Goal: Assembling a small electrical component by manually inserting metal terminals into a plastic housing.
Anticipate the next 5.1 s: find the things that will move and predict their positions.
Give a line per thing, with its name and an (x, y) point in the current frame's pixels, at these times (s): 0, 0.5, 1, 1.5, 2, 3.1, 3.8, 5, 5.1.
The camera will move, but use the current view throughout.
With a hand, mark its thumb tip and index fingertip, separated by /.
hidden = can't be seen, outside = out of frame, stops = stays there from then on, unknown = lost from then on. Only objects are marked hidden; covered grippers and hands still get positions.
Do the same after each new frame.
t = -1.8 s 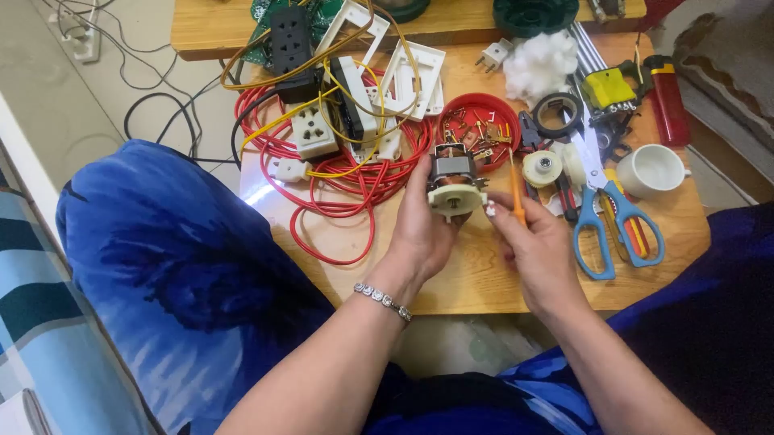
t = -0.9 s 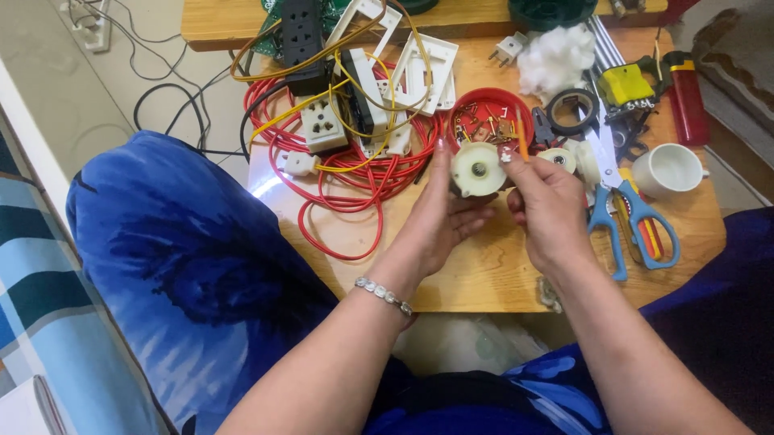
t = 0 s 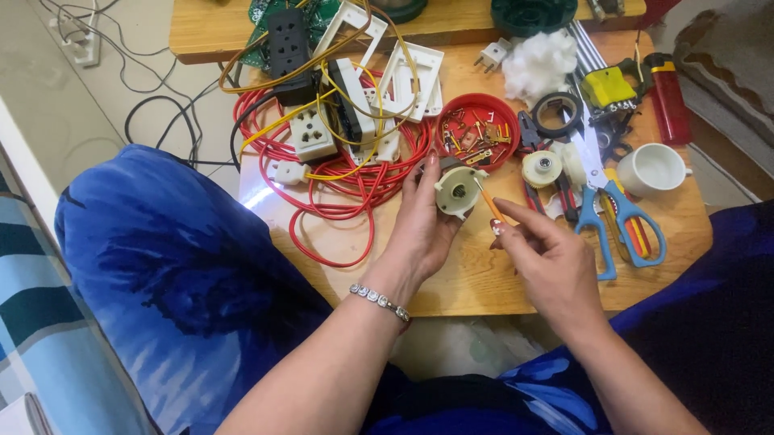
small electric motor with cream plastic mount: (456, 190) (456, 191) (455, 190) (456, 188) (456, 172) (463, 175) (456, 176) (464, 176) (463, 177)
orange tester screwdriver: (495, 211) (501, 211) (503, 217) (515, 196) (493, 244) stops
left hand: (430, 151)/(424, 160) (446, 156)/(426, 152) (459, 167)/(438, 148) (421, 146)/(442, 157) (416, 158)/(460, 185) (433, 146)/(431, 154) (447, 154)/(425, 155) (493, 206)/(459, 164) (495, 208)/(459, 167)
right hand: (503, 231)/(497, 204) (513, 232)/(506, 206) (517, 232)/(508, 212) (520, 214)/(518, 196) (501, 198)/(496, 179) (481, 169)/(475, 207) (476, 196)/(465, 200) (516, 168)/(501, 188) (536, 166)/(520, 182)

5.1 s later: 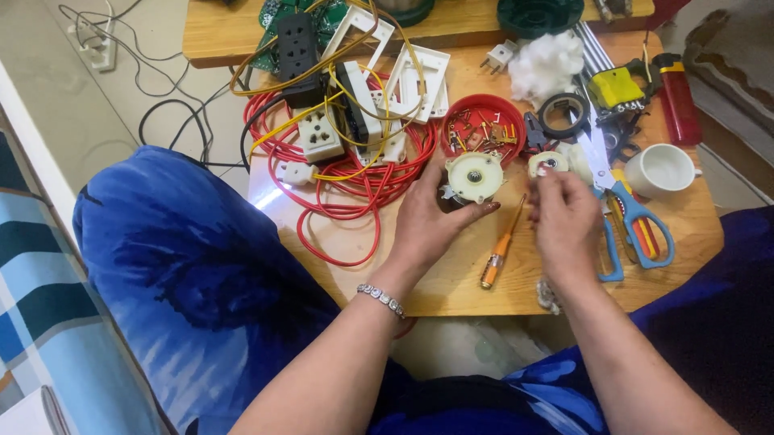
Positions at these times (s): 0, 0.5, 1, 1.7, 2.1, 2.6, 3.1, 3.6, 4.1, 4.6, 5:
cream gear assembly with metal shaft: (548, 164) (549, 168) (575, 137) (478, 173) stops
cream round plastic gear cover: (577, 161) (577, 161) hidden hidden hidden hidden hidden hidden hidden (575, 165) (563, 140)
left hand: (503, 211)/(468, 170) (502, 204)/(467, 167) (489, 204)/(459, 156) (486, 211)/(465, 168) (489, 210)/(467, 168) (487, 213)/(466, 168) (490, 210)/(466, 168) (490, 211)/(467, 166) (489, 213)/(467, 169) (495, 214)/(467, 150) (494, 211)/(470, 155)
right hand: (544, 169)/(528, 185) (547, 178)/(564, 155) (593, 140)/(569, 135) (493, 172)/(502, 155) (496, 172)/(500, 152) (499, 172)/(503, 152) (488, 178)/(504, 162) (486, 178)/(507, 162) (492, 179)/(493, 159) (562, 168)/(596, 153) (564, 158)/(581, 155)

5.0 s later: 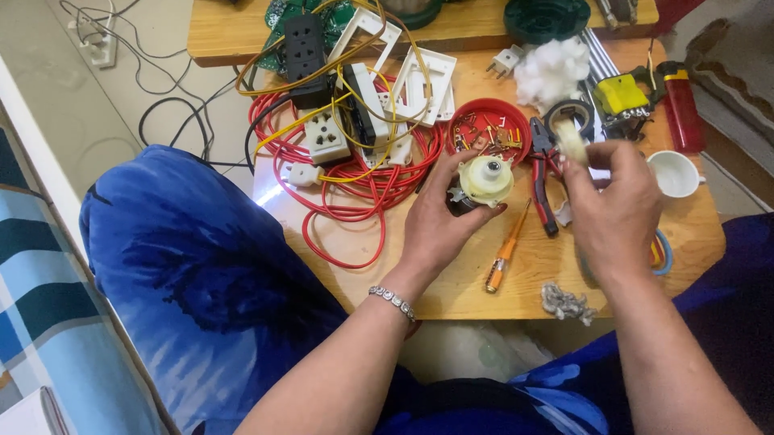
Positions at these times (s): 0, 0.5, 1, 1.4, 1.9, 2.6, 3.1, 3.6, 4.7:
small electric motor with cream plastic mount: (475, 193) (469, 196) (470, 196) (468, 195) (467, 197) (447, 187) (439, 187) (438, 189) (431, 197)
cream round plastic gear cover: (571, 143) (494, 175) (488, 175) (488, 174) (486, 178) (455, 163) (448, 161) (446, 164) (437, 172)
red bowl of small metal parts: (489, 133) (489, 133) (489, 133) (489, 133) (489, 133) (489, 133) (496, 148) (504, 161) (495, 163)
left hand: (500, 213)/(476, 156) (495, 211)/(476, 155) (493, 212)/(477, 153) (486, 214)/(476, 156) (485, 215)/(474, 157) (487, 191)/(441, 152) (477, 185)/(430, 151) (471, 188)/(423, 152) (467, 195)/(418, 161)
right hand: (570, 160)/(587, 158) (523, 170)/(513, 159) (517, 175)/(514, 157) (481, 205)/(502, 151) (477, 212)/(498, 159) (526, 187)/(525, 170) (526, 182)/(519, 168) (547, 186)/(538, 165) (479, 169)/(475, 163)

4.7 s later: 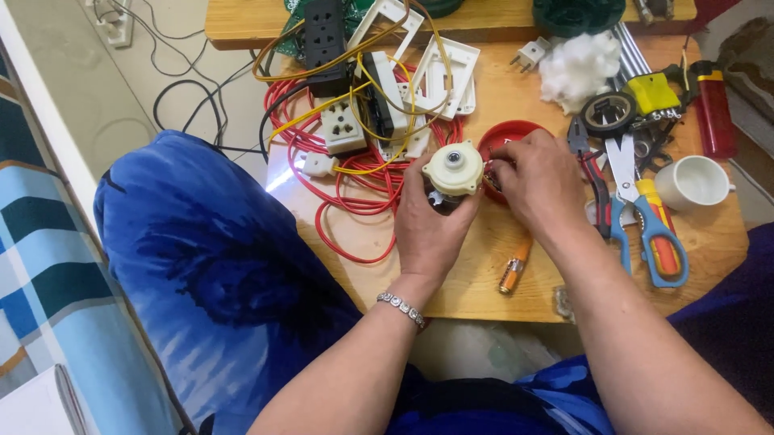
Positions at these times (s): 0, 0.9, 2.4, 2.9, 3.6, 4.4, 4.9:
cream round plastic gear cover: (455, 168) (467, 173) (473, 174) (476, 173) (470, 171) stops
left hand: (485, 192)/(435, 156) (486, 199)/(448, 158) (484, 206)/(454, 158) (487, 206)/(457, 158) (488, 201)/(452, 153) stops
right hand: (497, 165)/(493, 159) (515, 159)/(512, 157) (499, 142)/(501, 158) (492, 138)/(500, 148) (519, 136)/(518, 157) (563, 177)/(529, 168) (554, 181)/(530, 182)

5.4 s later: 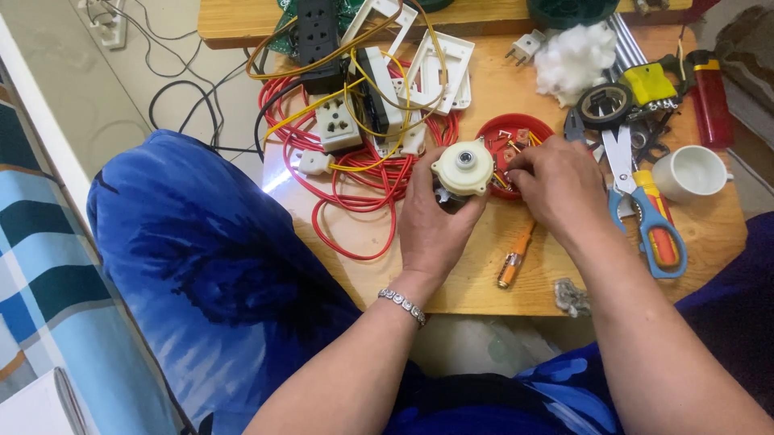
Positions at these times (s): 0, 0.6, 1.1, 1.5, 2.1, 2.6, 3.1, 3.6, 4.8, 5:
right hand: (517, 175)/(515, 170) (532, 171)/(518, 152) (493, 188)/(497, 177) (494, 188)/(494, 176) (499, 183)/(497, 175) (498, 185)/(496, 173) (497, 186)/(491, 174) (490, 194)/(498, 172) (554, 183)/(526, 183) (565, 182)/(536, 168)

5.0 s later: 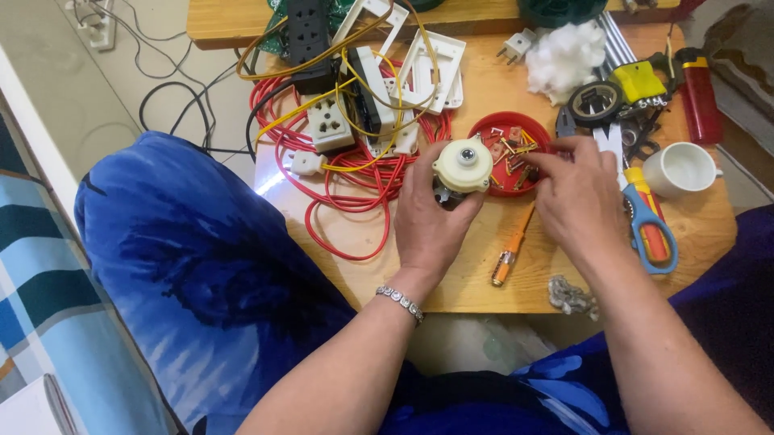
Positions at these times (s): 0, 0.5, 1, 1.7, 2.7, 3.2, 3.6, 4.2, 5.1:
small metal screw: (480, 135) (480, 137) (481, 136) (482, 135) (481, 135) (480, 137) (474, 135) (468, 133) (462, 132)
right hand: (557, 178)/(528, 165) (544, 179)/(513, 177) (554, 159)/(536, 142) (566, 150)/(542, 133) (580, 157)/(541, 153) (559, 160)/(527, 155) (542, 172)/(506, 165) (533, 174)/(499, 158) (547, 162)/(519, 146)

